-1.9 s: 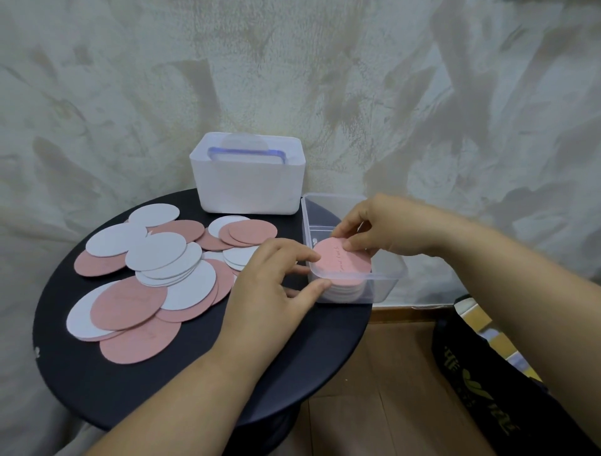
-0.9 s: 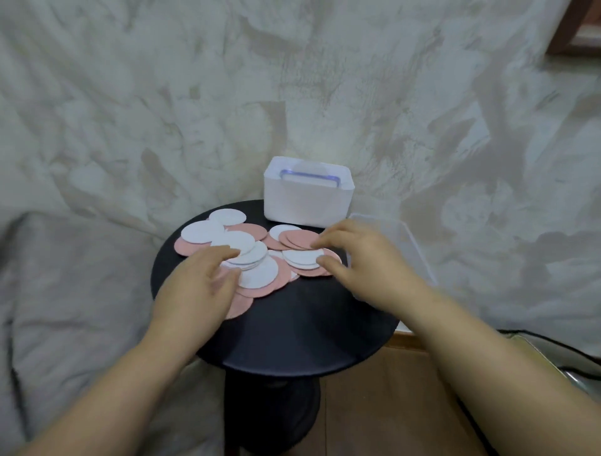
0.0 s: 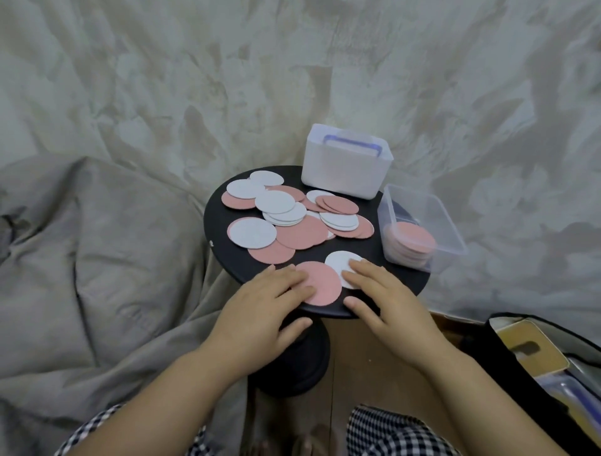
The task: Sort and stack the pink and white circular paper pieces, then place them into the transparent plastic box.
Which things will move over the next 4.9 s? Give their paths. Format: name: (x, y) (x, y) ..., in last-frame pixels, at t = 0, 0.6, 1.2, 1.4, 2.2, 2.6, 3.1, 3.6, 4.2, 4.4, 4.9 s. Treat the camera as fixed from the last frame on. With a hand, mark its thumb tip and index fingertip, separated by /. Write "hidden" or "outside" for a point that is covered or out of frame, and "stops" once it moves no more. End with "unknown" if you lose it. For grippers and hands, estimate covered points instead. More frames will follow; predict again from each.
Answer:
pink paper circle: (316, 283) (298, 271) (199, 261) (202, 265) (305, 277) hidden hidden hidden hidden hidden hidden
white paper circle: (346, 269) (342, 277) (219, 257) (223, 261) (312, 279) hidden hidden hidden hidden hidden hidden
pink paper circle: (272, 250) (272, 250) (271, 255) (320, 278) (332, 280) (345, 260) (344, 265) (346, 268) (350, 269) (385, 252) (447, 223)
left hand: (310, 321)/(309, 297) (278, 265)/(290, 264) (198, 259)/(197, 256) (201, 262)/(200, 259) (308, 283)/(311, 254) (328, 255)/(337, 232) (325, 263)/(325, 231) (323, 264)/(332, 249) (327, 263)/(339, 252) (356, 253)/(371, 238) (423, 246)/(412, 214)
right hand: (344, 301)/(338, 264) (352, 270)/(361, 267) (268, 290)/(271, 248) (314, 310)/(321, 282) (348, 272)/(343, 263) (361, 262)/(366, 241) (364, 273)/(370, 237) (368, 273)/(367, 248) (370, 271)/(374, 253) (405, 257)/(411, 237) (466, 217)/(460, 206)

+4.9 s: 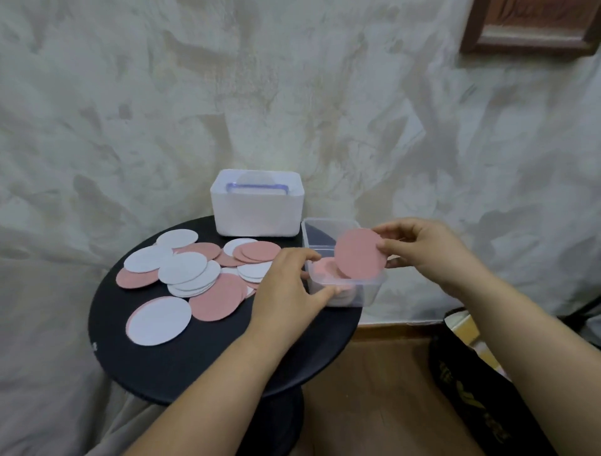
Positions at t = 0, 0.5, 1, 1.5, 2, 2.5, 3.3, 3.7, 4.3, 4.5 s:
pink paper circle: (361, 254) (337, 266) (335, 269) (332, 272) stops
white paper circle: (159, 321) (159, 321) (159, 321) (159, 321) (164, 320) (209, 354) (185, 385) (64, 395) (175, 379) (212, 364)
pink paper circle: (216, 298) (216, 298) (216, 298) (216, 298) (214, 298) (274, 324) (221, 362) (99, 364) (205, 355) (240, 349)
pink paper circle: hidden hidden hidden hidden hidden (153, 342) (153, 342) (153, 342) (228, 365) (233, 360)
left hand: (341, 286)/(323, 254) (330, 291)/(319, 260) (331, 291)/(318, 260) (327, 291)/(316, 257) (174, 327)/(174, 309) (226, 395)/(223, 364) (178, 374)/(179, 361) (42, 384)/(34, 381) (165, 372)/(162, 362) (209, 362)/(207, 330)
right hand: (378, 244)/(369, 234) (347, 251)/(335, 249) (337, 263)/(330, 254) (333, 266)/(327, 255) (227, 302)/(218, 281) (261, 364)/(259, 319) (220, 350)/(221, 347) (144, 399)/(157, 323) (251, 343)/(236, 336) (252, 334)/(243, 317)

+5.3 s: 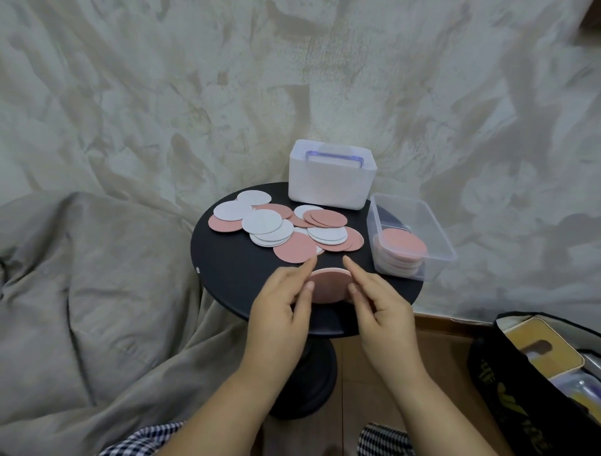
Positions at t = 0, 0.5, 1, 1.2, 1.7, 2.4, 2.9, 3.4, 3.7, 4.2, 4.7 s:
transparent plastic box: (409, 238) (409, 238) (409, 238) (409, 238) (409, 238) (409, 238) (409, 238) (409, 238) (410, 238) (413, 244) (411, 250)
pink paper circle: (330, 286) (327, 287) (325, 289) (327, 289) (400, 234) (415, 230) (411, 232) (410, 233) (417, 240) stops
left hand: (311, 280)/(318, 250) (302, 288)/(301, 262) (301, 287)/(301, 266) (300, 286)/(301, 266) (354, 270)/(351, 244) (399, 257)/(387, 227) (398, 258)/(389, 230) (399, 259)/(390, 230) (396, 259)/(391, 229) (399, 273)/(392, 237) (448, 289)/(392, 217)
right hand: (349, 286)/(342, 254) (347, 291)/(344, 270) (345, 290)/(344, 270) (350, 288)/(347, 269) (416, 233)/(420, 215) (415, 225)/(405, 219) (408, 229)/(399, 224) (399, 240)/(397, 225) (410, 222)/(406, 209) (439, 253)/(449, 231) (444, 217)/(456, 208)

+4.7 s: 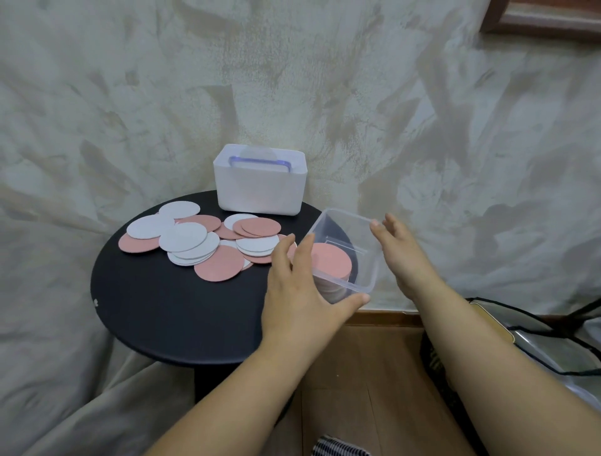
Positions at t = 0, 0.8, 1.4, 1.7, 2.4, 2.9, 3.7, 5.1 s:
transparent plastic box: (342, 255) (359, 273) (346, 272) (360, 273) (333, 242) (326, 243) stops
white paper circle: (183, 236) (183, 236) (183, 236) (183, 236) (183, 236) (183, 236) (186, 303) (101, 319)
pink paper circle: (219, 263) (219, 263) (219, 263) (219, 263) (219, 263) (218, 264) (234, 301) (132, 301)
white paper circle: (200, 245) (200, 245) (200, 245) (200, 245) (200, 245) (200, 245) (200, 245) (221, 300)
left hand: (368, 296)/(312, 225) (335, 292)/(310, 247) (339, 302)/(313, 251) (375, 310)/(329, 239) (309, 271)/(292, 233) (181, 259)/(178, 232) (186, 344)/(194, 320) (82, 312)/(85, 307)
right hand: (370, 219)/(385, 208) (390, 295)/(420, 264) (414, 259)/(395, 249) (390, 309)/(410, 275) (358, 280)/(377, 255) (220, 285)/(219, 262) (212, 348)/(225, 300) (201, 332)/(201, 290)

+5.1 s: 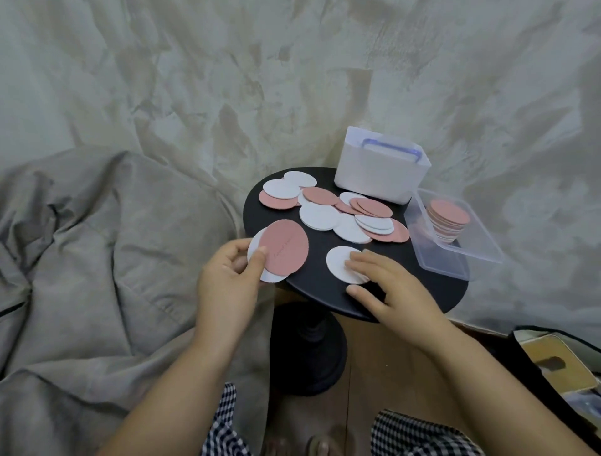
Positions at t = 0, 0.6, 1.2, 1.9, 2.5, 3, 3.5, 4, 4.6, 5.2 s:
white paper circle: (268, 256) (305, 271) hidden hidden hidden hidden hidden hidden hidden hidden
pink paper circle: (284, 247) (323, 264) (373, 262) hidden hidden hidden hidden hidden hidden hidden
white paper circle: (348, 265) (371, 280) (384, 267) (376, 272) (373, 274) (482, 222) (476, 238) (447, 267) (441, 277) (440, 279)
left hand: (262, 246)/(268, 242) (300, 259)/(306, 258) (376, 268)/(386, 239) (354, 265)/(361, 237) (349, 269)/(358, 255) (436, 254)/(433, 225) (455, 266)/(450, 258) (452, 284)/(457, 244) (453, 282)/(456, 243) (450, 283)/(450, 241)
right hand: (344, 286)/(341, 252) (384, 269)/(385, 272) (396, 257)/(399, 245) (391, 275)/(400, 251) (391, 277)/(400, 256) (504, 217)/(509, 200) (496, 230)/(492, 216) (456, 253)/(448, 245) (448, 261)/(432, 250) (450, 261)/(433, 256)

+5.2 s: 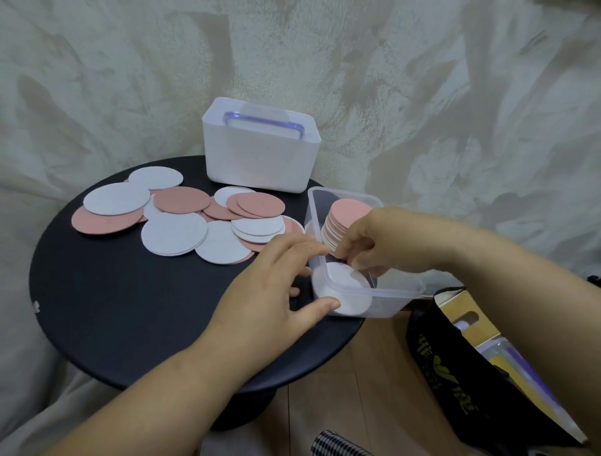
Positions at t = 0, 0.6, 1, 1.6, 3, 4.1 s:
white paper circle: (342, 288) (337, 273) stops
white paper circle: (116, 198) (116, 198) (116, 198) (121, 197) (95, 326) (117, 346)
white paper circle: (224, 243) (224, 243) (224, 243) (222, 239) (218, 350) (133, 327)
pink paper circle: (260, 204) (260, 204) (260, 204) (259, 202) (208, 294) (217, 372)
left hand: (342, 309)/(338, 247) (340, 301)/(337, 244) (268, 257)/(273, 224) (159, 222)/(159, 196) (61, 342)/(89, 327) (90, 331)/(95, 324)
right hand: (351, 263)/(332, 259) (359, 307)/(345, 279) (356, 272)/(342, 251) (199, 243)/(211, 198) (226, 358)/(214, 367) (224, 401)/(222, 373)

